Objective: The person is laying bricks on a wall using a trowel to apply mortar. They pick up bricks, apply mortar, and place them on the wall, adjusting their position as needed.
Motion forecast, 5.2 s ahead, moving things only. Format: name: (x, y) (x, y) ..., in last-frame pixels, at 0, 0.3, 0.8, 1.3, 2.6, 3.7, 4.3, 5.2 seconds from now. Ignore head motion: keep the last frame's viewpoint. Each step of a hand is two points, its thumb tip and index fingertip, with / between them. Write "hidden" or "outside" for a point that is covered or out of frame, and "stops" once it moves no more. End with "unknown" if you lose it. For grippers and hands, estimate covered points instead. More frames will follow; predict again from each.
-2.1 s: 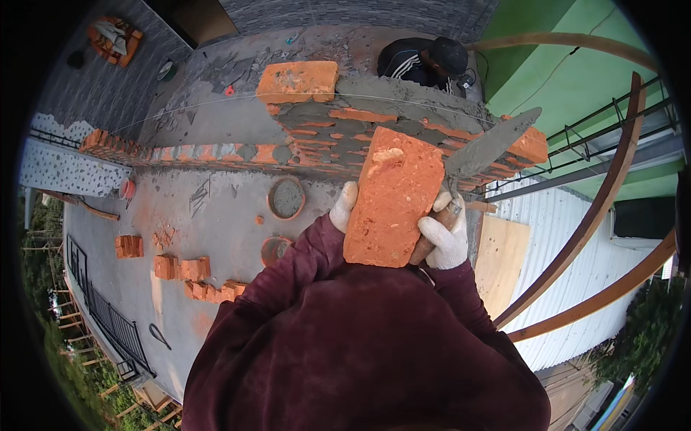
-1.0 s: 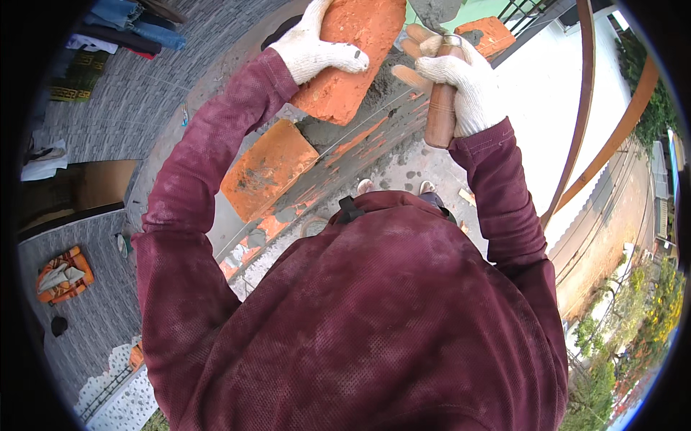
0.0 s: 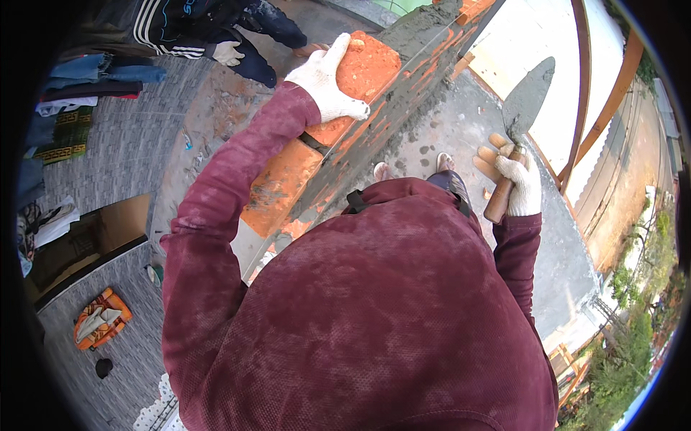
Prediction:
steel trowel with wooden handle: (519, 127) (493, 92) (382, 42) (371, 56) (330, 88) (314, 84) outside (421, 167)
orange brick with a pale scuff: (354, 84) (359, 81) (348, 91) (352, 93) (356, 92) (344, 103) (341, 83) (341, 83)
left hand: (362, 110)/(342, 34) (367, 110)/(343, 38) (320, 126)/(300, 97) (322, 126)/(300, 98) (323, 128)/(309, 103) (397, 160)/(365, 113) (399, 157)/(361, 118) (488, 243)/(474, 250)
right hand: (503, 161)/(502, 149) (478, 153)/(476, 135) (428, 125)/(424, 78) (414, 120)/(411, 86) (359, 150)/(373, 137) (378, 74)/(380, 70) outside (450, 187)/(450, 181)

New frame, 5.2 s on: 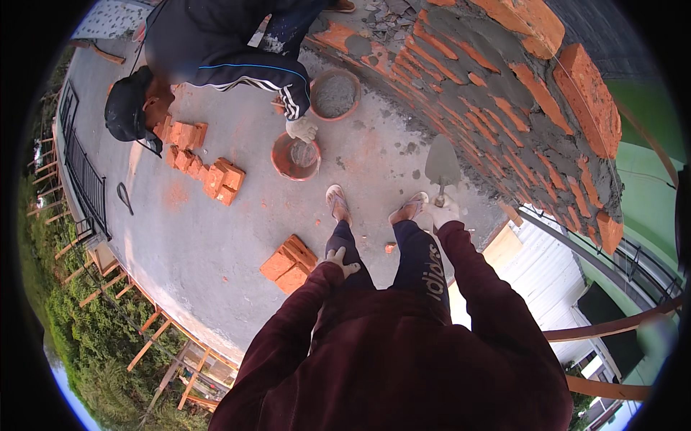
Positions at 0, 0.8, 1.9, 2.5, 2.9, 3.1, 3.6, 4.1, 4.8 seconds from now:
steel trowel with wooden handle: (442, 170) (351, 86) (430, 158) (410, 133) (398, 150) (397, 155) (395, 154) (410, 156) (583, 277)
orange bucket of mortar: (335, 94) (337, 102) (391, 145) stops
left hand: (358, 262)/(340, 246) (347, 260)/(335, 250) (343, 261)/(334, 251) (349, 263)/(340, 251) (352, 260)/(344, 249) (353, 260)/(345, 248) (349, 262)/(342, 250) (344, 255)/(337, 241) (332, 199)/(323, 184)
right hand: (422, 205)/(429, 205) (342, 108)/(346, 110) (437, 182)/(441, 180) (426, 146)/(426, 143) (406, 167)/(409, 165) (406, 170)/(407, 167) (405, 166)/(405, 164) (426, 177)/(426, 170) (568, 327)/(571, 318)

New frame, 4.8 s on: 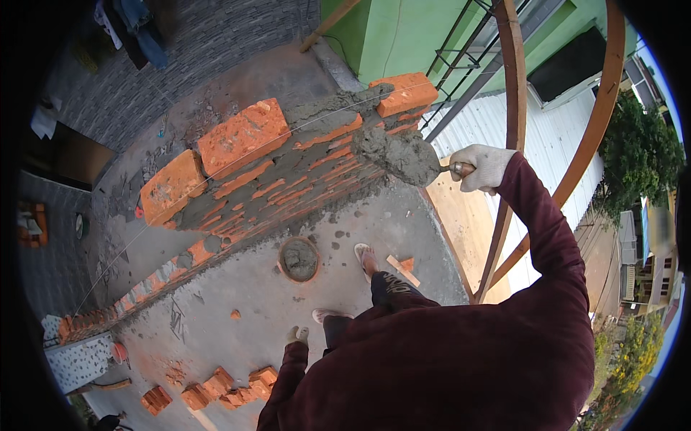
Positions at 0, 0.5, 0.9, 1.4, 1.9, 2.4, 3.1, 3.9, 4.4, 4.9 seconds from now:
steel trowel with wooden handle: (416, 162) (403, 66) (397, 56) (402, 72) (422, 138) (417, 108) (384, 147) (340, 160) (339, 190) (344, 322)
left hand: (307, 328)/(296, 327) (311, 310)/(302, 310) (306, 309)/(300, 310) (302, 262)/(299, 259) (292, 267)/(291, 268) (304, 264)/(304, 264) (286, 286)/(285, 277) (320, 335)/(318, 333) (391, 366)/(397, 362) (364, 364)/(389, 378)
right hand: (468, 190)/(463, 181) (440, 78)/(435, 76) (439, 69)/(433, 61) (447, 80)/(437, 69) (447, 165)/(450, 176) (443, 125)/(449, 145) (385, 179)/(378, 183) (362, 190)/(362, 183) (370, 218)/(373, 208) (365, 326)/(365, 322)

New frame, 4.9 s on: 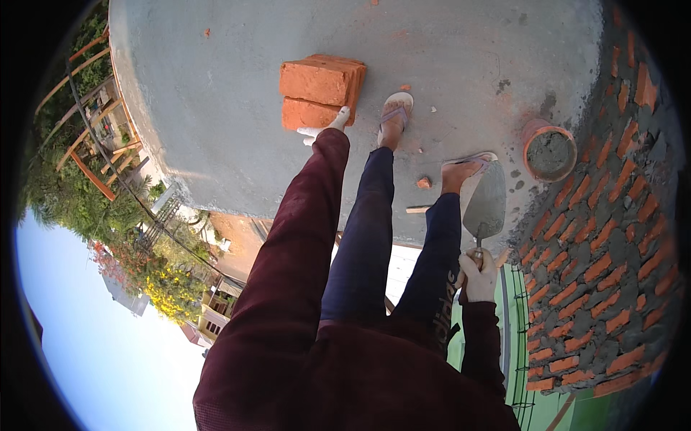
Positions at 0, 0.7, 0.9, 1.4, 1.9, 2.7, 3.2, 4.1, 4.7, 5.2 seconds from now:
steel trowel with wooden handle: (484, 213) (495, 198) (487, 197) (598, 414) outside (486, 404) (501, 401) (518, 408) (545, 430) (564, 414)
plain orange brick: (311, 114) (300, 133) (297, 166) (559, 396) (569, 422) (569, 387) (573, 378) (562, 377) (564, 377) (568, 375)
left hand: (345, 111)/(298, 134) (288, 132)/(300, 127) (253, 183)/(312, 153) outside/(584, 356) outside/(604, 412) (569, 391)/(573, 394) (571, 383)/(576, 387) (559, 382)/(569, 383) (576, 382)/(582, 373) (578, 382)/(584, 371)
right hand: (466, 258)/(469, 257) (479, 240)/(482, 235) (462, 244)/(463, 219) (568, 419)/(590, 392) outside/(559, 424) (495, 401)/(493, 393) (508, 400)/(504, 391) (514, 410)/(511, 403) (544, 424)/(542, 427) (561, 408)/(556, 411)

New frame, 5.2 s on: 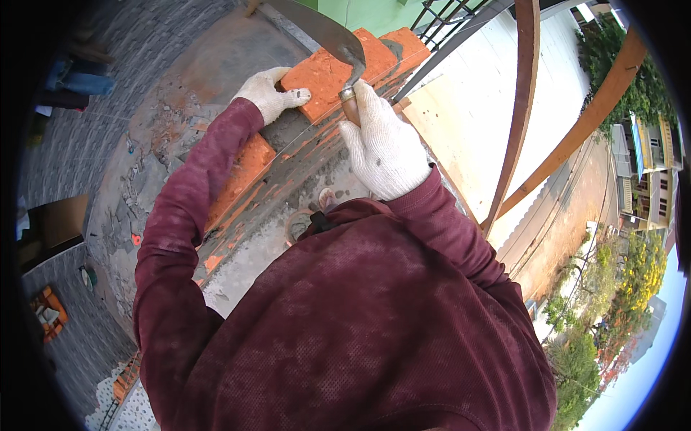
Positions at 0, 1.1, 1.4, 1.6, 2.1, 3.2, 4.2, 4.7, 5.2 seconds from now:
steel trowel with wooden handle: (337, 45) (464, 87) (471, 84) (458, 84) (433, 81) (417, 97) (405, 95) stops
orange brick with a pale scuff: (243, 172) (243, 172) (243, 172) (243, 172) (230, 165) (236, 172) (225, 169) (228, 168) (223, 174)
plain orange brick: (335, 73) (351, 72) (352, 69) (346, 74) (336, 77) stops
left hand: (309, 92)/(298, 75) (317, 94)/(344, 39) (326, 95)/(353, 38) (317, 96)/(318, 45) (218, 197)/(221, 134) (237, 200)/(227, 128) (215, 199)/(221, 134) (217, 206)/(223, 140) (201, 230)/(209, 155)
right hand: (345, 128)/(361, 87) (458, 153)/(462, 132) (467, 146)/(464, 128) (462, 145)/(459, 125) (448, 143)/(443, 121) (431, 172)/(430, 143) (425, 168)/(425, 138) (422, 171)/(424, 141) (420, 172)/(421, 142)

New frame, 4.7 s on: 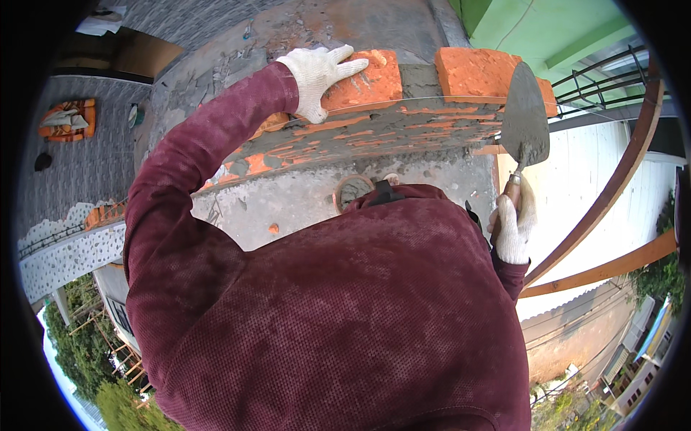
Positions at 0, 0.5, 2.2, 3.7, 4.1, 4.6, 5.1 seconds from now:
steel trowel with wooden handle: (524, 129) (523, 127) (496, 123) (389, 45) (389, 66) (378, 66) (576, 108)
orange brick with a pale scuff: (354, 82) (347, 83) (377, 89) (369, 85) (364, 86) (367, 88) (390, 94)
left hand: (317, 108)/(361, 61) (287, 117)/(340, 64) (371, 109)/(401, 56) (324, 90)/(323, 62) (325, 82)/(323, 62) (323, 87)/(321, 64) (444, 59)/(463, 38)
right hand: (505, 194)/(518, 174) (504, 194)/(516, 173) (539, 180)/(520, 140) (406, 124)/(407, 82) (414, 140)/(420, 91) (397, 147)/(406, 106) (556, 177)/(575, 148)

